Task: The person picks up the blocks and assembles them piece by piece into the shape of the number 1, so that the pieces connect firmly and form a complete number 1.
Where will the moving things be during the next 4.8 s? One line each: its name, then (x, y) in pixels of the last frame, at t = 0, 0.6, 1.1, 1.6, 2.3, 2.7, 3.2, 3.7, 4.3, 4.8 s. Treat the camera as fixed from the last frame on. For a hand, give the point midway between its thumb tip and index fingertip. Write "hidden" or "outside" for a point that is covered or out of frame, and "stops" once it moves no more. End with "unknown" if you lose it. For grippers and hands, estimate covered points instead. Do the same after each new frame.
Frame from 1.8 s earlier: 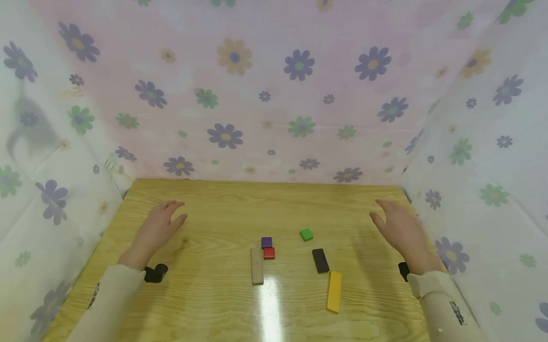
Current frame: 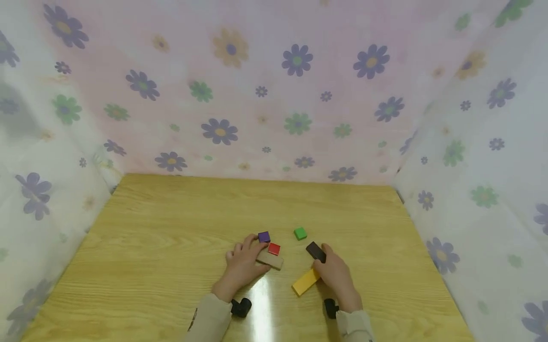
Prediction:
long natural wood block: (270, 259) (272, 251) (264, 259) (260, 266) (262, 272) stops
black rectangular block: (316, 252) (319, 247) (324, 251) (286, 252) (275, 253) (274, 251) (262, 249) (263, 249) (264, 254) (263, 254)
long yellow block: (306, 281) (305, 276) (305, 276) (316, 268) (308, 259) stops
small red square block: (274, 249) (278, 239) stops
left hand: (275, 255) (275, 252) (265, 261) (262, 268) (265, 274) stops
right hand: (326, 253) (327, 251) (332, 247) (295, 245) (283, 242) (276, 245) (263, 245) (262, 244) (267, 249) (267, 251)

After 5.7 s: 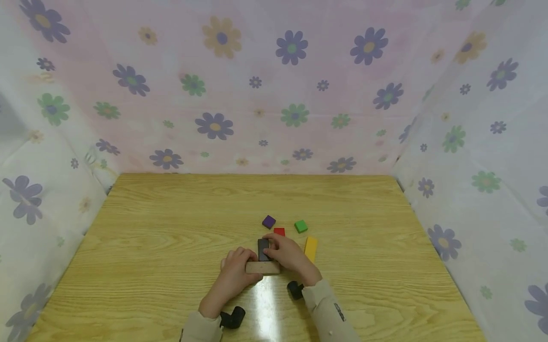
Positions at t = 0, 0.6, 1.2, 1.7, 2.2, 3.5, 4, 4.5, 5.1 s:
right hand: (268, 246) (267, 249) (268, 249) (269, 250) (269, 250) (303, 239) (319, 242) (319, 244) (314, 245)

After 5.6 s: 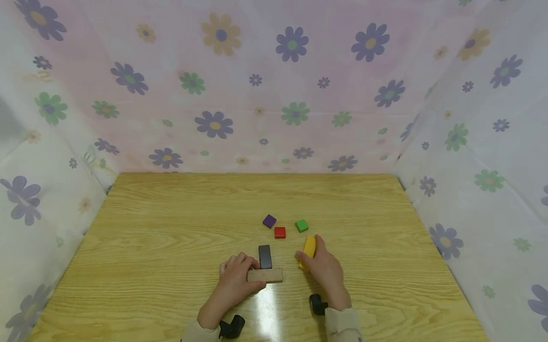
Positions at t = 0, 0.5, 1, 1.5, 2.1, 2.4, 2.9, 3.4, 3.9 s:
long yellow block: (307, 252) (307, 252) (308, 252) (308, 253) (308, 253) (308, 253) (306, 254) (288, 245) (273, 234)
right hand: (313, 245) (313, 246) (314, 248) (315, 248) (316, 248) (315, 248) (312, 246) (293, 236) (278, 226)

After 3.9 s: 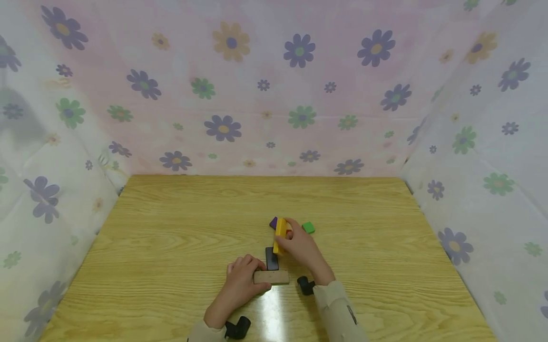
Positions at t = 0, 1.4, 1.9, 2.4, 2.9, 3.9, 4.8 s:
long yellow block: (280, 236) (269, 227) (270, 230) stops
right hand: (285, 228) (274, 219) (275, 224) stops

